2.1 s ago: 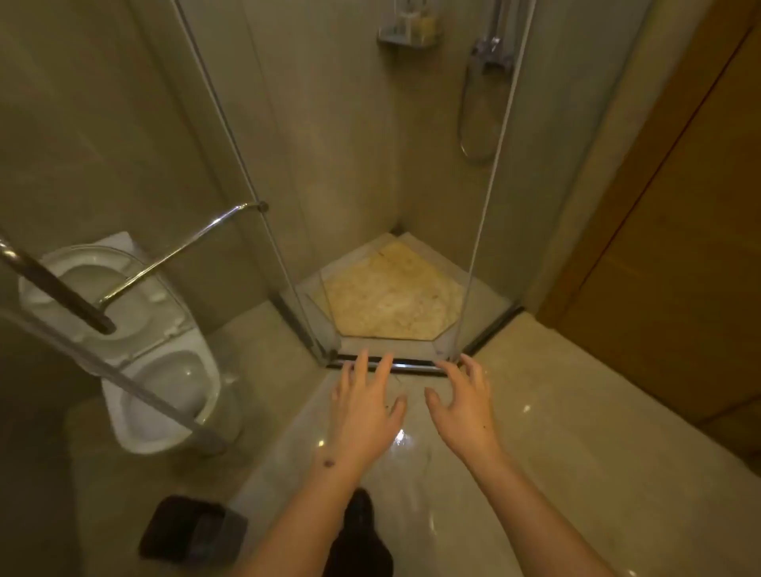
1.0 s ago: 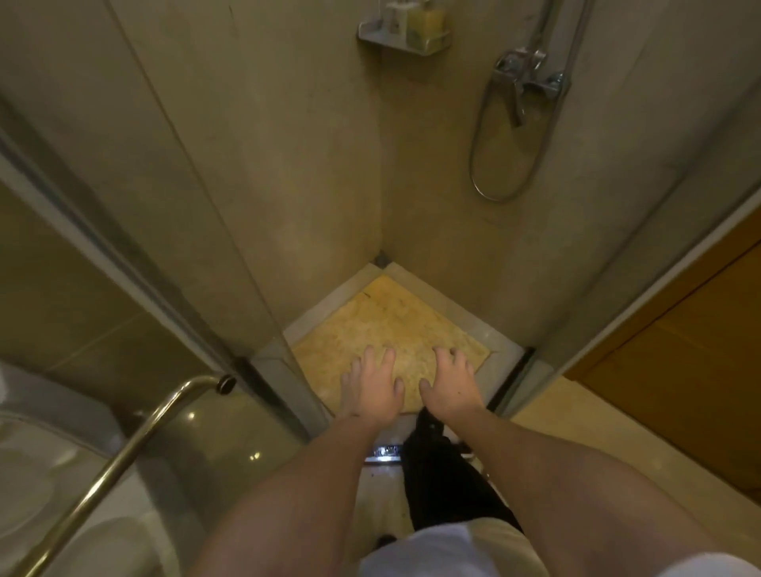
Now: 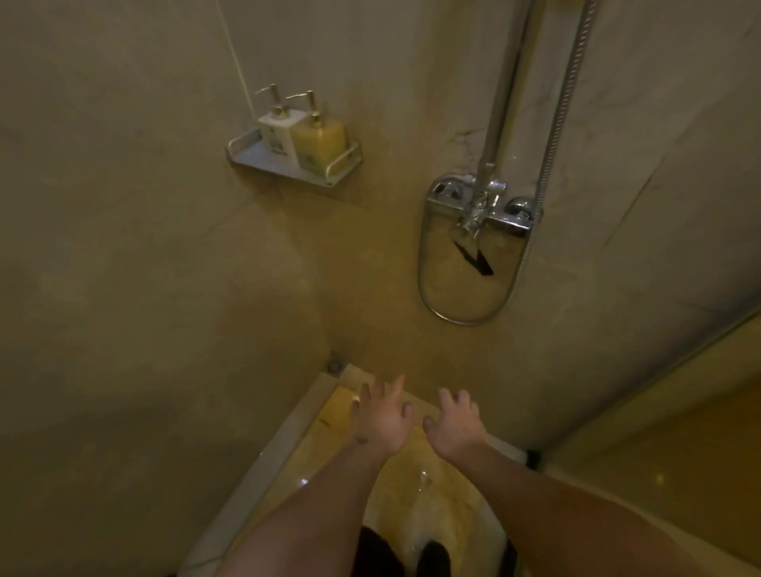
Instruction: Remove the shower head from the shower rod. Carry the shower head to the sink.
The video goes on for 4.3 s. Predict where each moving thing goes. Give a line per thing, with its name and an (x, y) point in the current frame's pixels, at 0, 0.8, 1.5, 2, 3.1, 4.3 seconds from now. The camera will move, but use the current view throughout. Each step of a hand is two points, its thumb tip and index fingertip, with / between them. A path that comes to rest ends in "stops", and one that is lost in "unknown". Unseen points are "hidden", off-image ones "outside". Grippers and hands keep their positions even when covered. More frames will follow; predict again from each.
chrome handheld shower head: hidden hidden outside outside outside (224, 179)
flexible metal shower hose: (502, 303) (502, 303) (502, 303) (502, 303) (579, 277) (426, 446)
left hand: (406, 403)/(398, 372) (455, 201)/(463, 154) outside outside outside (341, 230)/(355, 231)
right hand: (426, 415)/(440, 394) (483, 232)/(503, 200) outside outside outside (301, 375)/(320, 380)

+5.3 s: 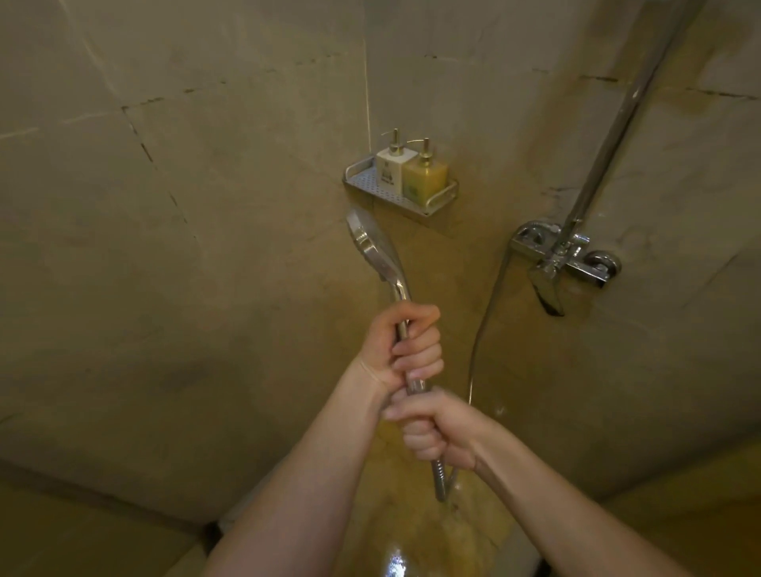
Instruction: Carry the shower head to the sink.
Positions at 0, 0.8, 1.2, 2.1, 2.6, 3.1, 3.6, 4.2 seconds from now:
chrome handheld shower head: (390, 271) (439, 290) (434, 293) (389, 313) (376, 318) (373, 336) (357, 318) (376, 320)
flexible metal shower hose: (447, 494) (464, 513) (486, 485) (463, 351) outside (458, 362) (479, 534) (449, 501)
left hand: (444, 317)/(415, 333) (468, 317)/(465, 338) (479, 338)/(476, 329) (441, 323)/(436, 334) (432, 325)/(455, 319) (407, 343)/(411, 354) (427, 333)/(417, 319) (409, 316)/(406, 337)
right hand: (382, 414)/(417, 407) (446, 409)/(441, 423) (438, 416)/(449, 416) (440, 402)/(448, 425) (396, 463)/(436, 446) (424, 430)/(432, 451) (406, 447)/(432, 440) (413, 432)/(423, 437)

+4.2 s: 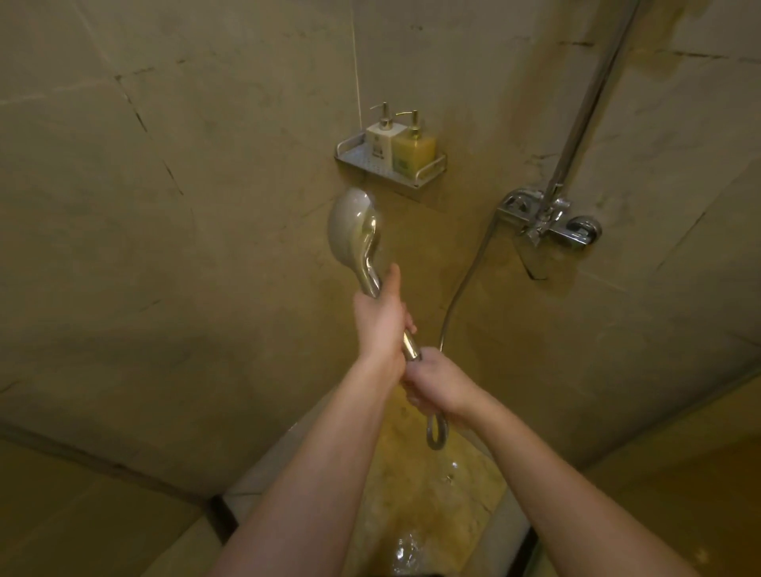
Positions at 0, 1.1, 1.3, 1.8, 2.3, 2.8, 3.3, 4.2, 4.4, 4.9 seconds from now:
chrome handheld shower head: (364, 262) (344, 268) (347, 285) (346, 251) (349, 285) (347, 275) (374, 263) (432, 147) (467, 122) (555, 51)
flexible metal shower hose: (438, 445) (440, 448) (452, 316) (462, 484) (439, 311) (476, 464) (434, 432) (493, 386) (516, 345) (565, 296)
left hand: (396, 267)/(394, 287) (386, 272)/(382, 298) (379, 294)/(376, 308) (403, 269)/(420, 263) (386, 309)/(380, 313) (402, 303)/(377, 285) (410, 279)/(399, 273) (478, 195)/(444, 231) (508, 176)/(472, 212) (580, 100)/(556, 132)
right hand: (402, 376)/(411, 376) (402, 383)/(414, 382) (421, 367)/(422, 372) (388, 397)/(423, 383) (421, 372)/(421, 374) (394, 373)/(411, 376) (405, 369)/(423, 369) (505, 259)/(529, 273) (534, 233)/(559, 252) (601, 133)/(636, 150)

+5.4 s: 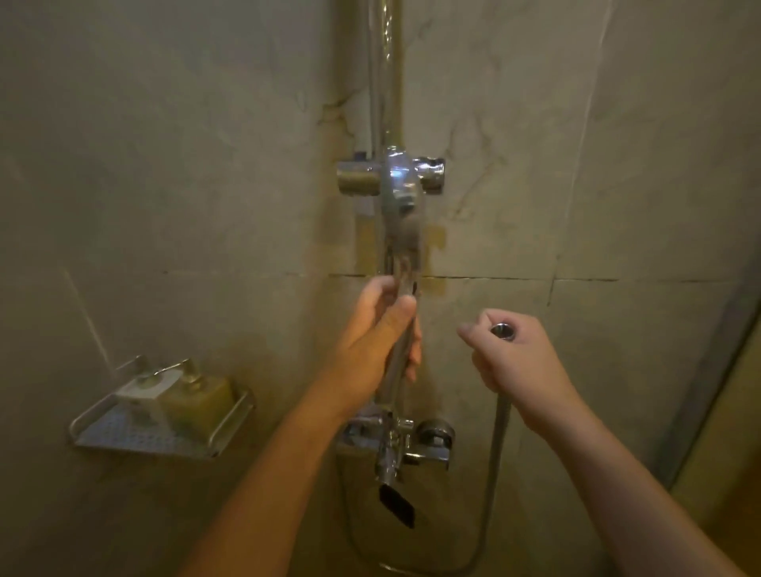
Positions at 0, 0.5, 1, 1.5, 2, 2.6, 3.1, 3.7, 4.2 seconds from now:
chrome handheld shower head: (403, 244) (366, 156) (343, 132) (350, 134) (353, 138) (433, 171) (744, 455) outside hidden
flexible metal shower hose: (483, 535) (438, 366) (415, 284) (390, 297) (411, 314) (429, 391) (429, 391) hidden hidden
left hand: (414, 296)/(419, 290) (391, 199)/(373, 173) (376, 174)/(377, 177) (379, 179)/(373, 188) (384, 176)/(379, 186) (463, 212)/(445, 198) outside/(741, 552) outside unknown
right hand: (458, 323)/(494, 349) (450, 176)/(483, 193) (419, 47)/(444, 52) (395, 76)/(408, 103) (407, 120)/(412, 153) (475, 189)/(482, 179) outside outside unknown

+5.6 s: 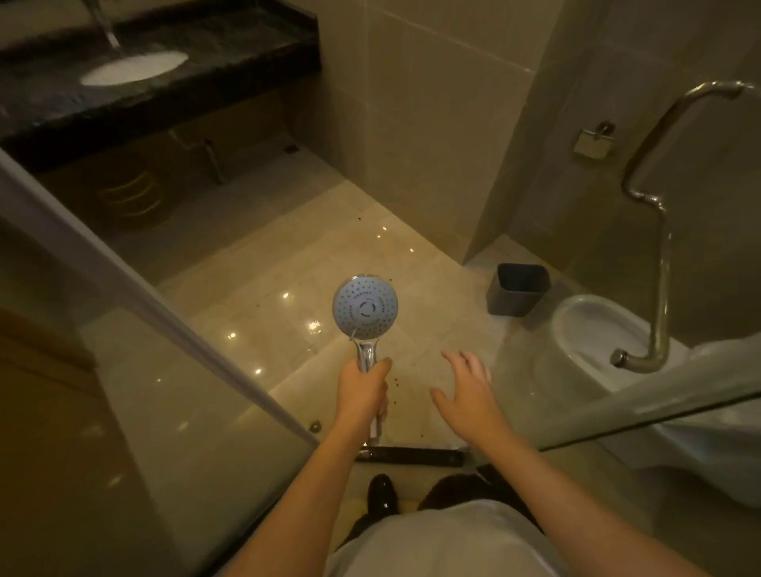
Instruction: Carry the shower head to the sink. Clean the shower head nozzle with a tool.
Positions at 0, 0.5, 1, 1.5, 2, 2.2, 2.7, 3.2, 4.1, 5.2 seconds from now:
chrome handheld shower head: (365, 333) (327, 256) (300, 169) (218, 145) (106, 125) (71, 120) (1, 98) outside outside outside
slim gray toothbrush: hidden hidden (3, 110) (3, 110) (3, 110) (3, 110) (3, 110) (3, 110) (4, 102) outside
left hand: (388, 364)/(379, 371) (352, 282)/(344, 285) (325, 186)/(321, 188) (245, 158)/(241, 160) (136, 136)/(131, 136) (102, 131)/(97, 131) (32, 107)/(26, 108) outside outside (1, 84)/outside
right hand: (431, 387)/(444, 348) (379, 284)/(386, 250) (348, 183)/(344, 163) (269, 152)/(261, 136) (157, 127)/(146, 112) (123, 121)/(111, 105) (45, 96)/(40, 82) outside/(7, 88) outside/(6, 101) outside

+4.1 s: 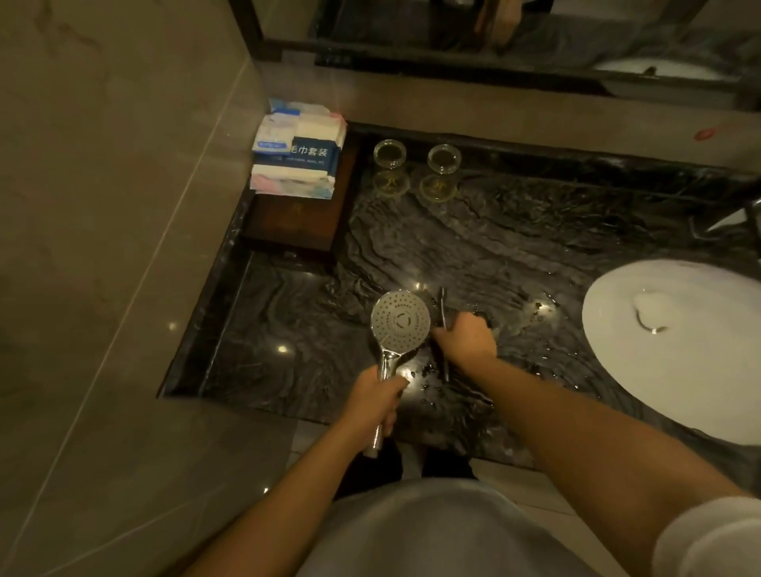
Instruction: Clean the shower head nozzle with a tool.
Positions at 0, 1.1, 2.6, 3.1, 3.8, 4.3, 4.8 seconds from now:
chrome handheld shower head: (395, 345) (467, 338) (457, 345) (457, 331) (454, 328) (475, 329) (469, 312)
slim gray toothbrush: (444, 331) (501, 310) (492, 318) (476, 323) (471, 335) (495, 336) (483, 323)
left hand: (404, 383)/(397, 386) (473, 375)/(464, 375) (451, 383)/(452, 381) (461, 373)/(464, 371) (421, 364)/(426, 361) (453, 377)/(456, 371) (465, 367)/(466, 360)
right hand: (436, 330)/(447, 341) (508, 330)/(492, 284) (504, 334)/(485, 292) (485, 340)/(470, 297) (486, 342)/(457, 318) (512, 342)/(480, 314) (489, 333)/(468, 298)

